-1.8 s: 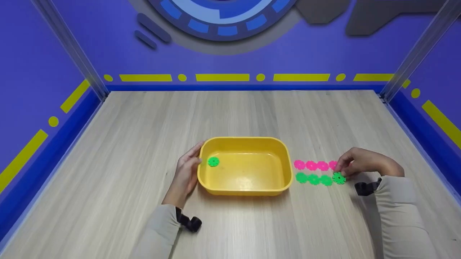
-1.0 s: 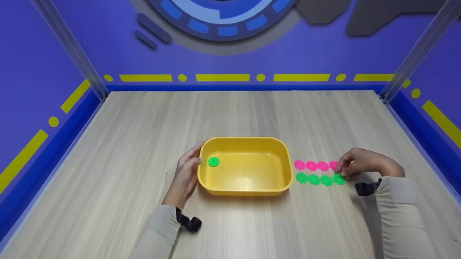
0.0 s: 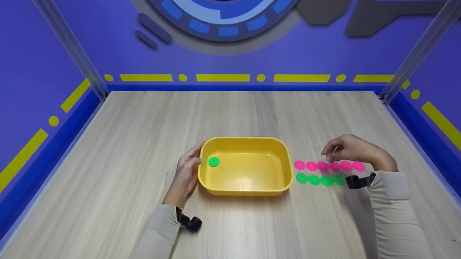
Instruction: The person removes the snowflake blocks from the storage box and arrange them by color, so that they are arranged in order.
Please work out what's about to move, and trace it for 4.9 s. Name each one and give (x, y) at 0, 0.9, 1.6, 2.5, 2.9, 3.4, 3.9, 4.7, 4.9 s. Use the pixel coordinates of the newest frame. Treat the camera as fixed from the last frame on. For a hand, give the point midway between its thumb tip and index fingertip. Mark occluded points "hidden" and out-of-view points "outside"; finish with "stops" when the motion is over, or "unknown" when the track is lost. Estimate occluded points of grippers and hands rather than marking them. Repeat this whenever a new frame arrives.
right hand: (328, 161) (302, 146) (279, 142) (249, 146) (236, 152) (223, 160) (219, 163) (218, 168) (219, 168)

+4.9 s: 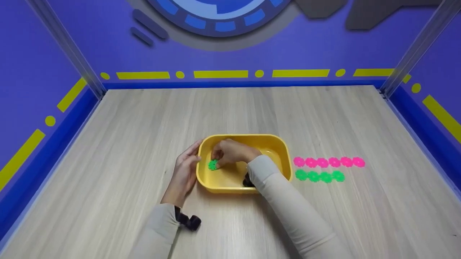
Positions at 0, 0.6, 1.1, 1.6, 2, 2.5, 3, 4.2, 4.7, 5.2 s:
green snowflake block: (213, 165) (216, 164) (217, 164) (221, 164) (225, 161) (234, 156) (243, 152) (284, 147) (301, 149) (315, 155)
right hand: (218, 166) (221, 165) (223, 161) (225, 160) (229, 159) (238, 155) (247, 152) (287, 147) (305, 149) (319, 155)

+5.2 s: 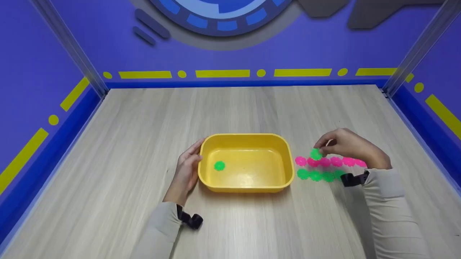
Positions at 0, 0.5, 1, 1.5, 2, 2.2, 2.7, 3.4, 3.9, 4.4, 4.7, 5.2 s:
green snowflake block: (316, 154) (331, 159) (345, 166) (352, 172) stops
right hand: (320, 154) (336, 159) (348, 166) (355, 171) (356, 173) (355, 173) (354, 171) (339, 154) (317, 148) (292, 141) (280, 142) (258, 143)

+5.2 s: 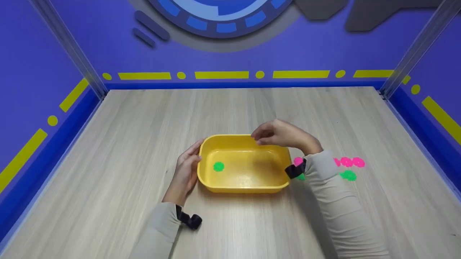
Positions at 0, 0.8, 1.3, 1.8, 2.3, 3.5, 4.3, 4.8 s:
right hand: (257, 144) (231, 156) (225, 164) (223, 168) (223, 169) (225, 171) stops

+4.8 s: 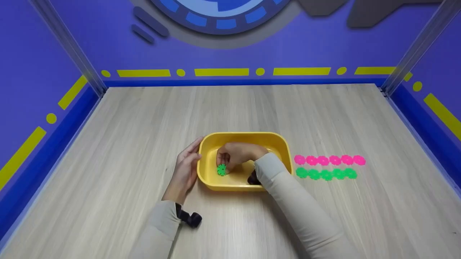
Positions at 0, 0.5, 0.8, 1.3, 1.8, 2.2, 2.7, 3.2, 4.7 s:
green snowflake block: (222, 170) (222, 169) (224, 168) (227, 165) (232, 157) (241, 148) (257, 143) (275, 138) (341, 152)
right hand: (226, 172) (226, 170) (227, 169) (232, 165) (238, 156) (247, 149) (262, 143) (280, 139) (346, 152)

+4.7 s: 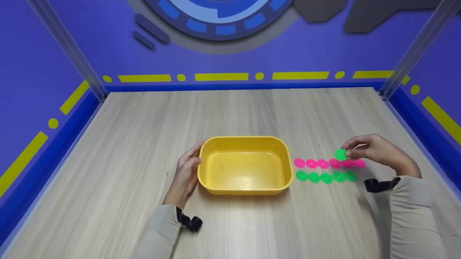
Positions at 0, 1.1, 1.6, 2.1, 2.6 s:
green snowflake block: (341, 155) (363, 171) stops
right hand: (345, 155) (367, 171) (367, 175) stops

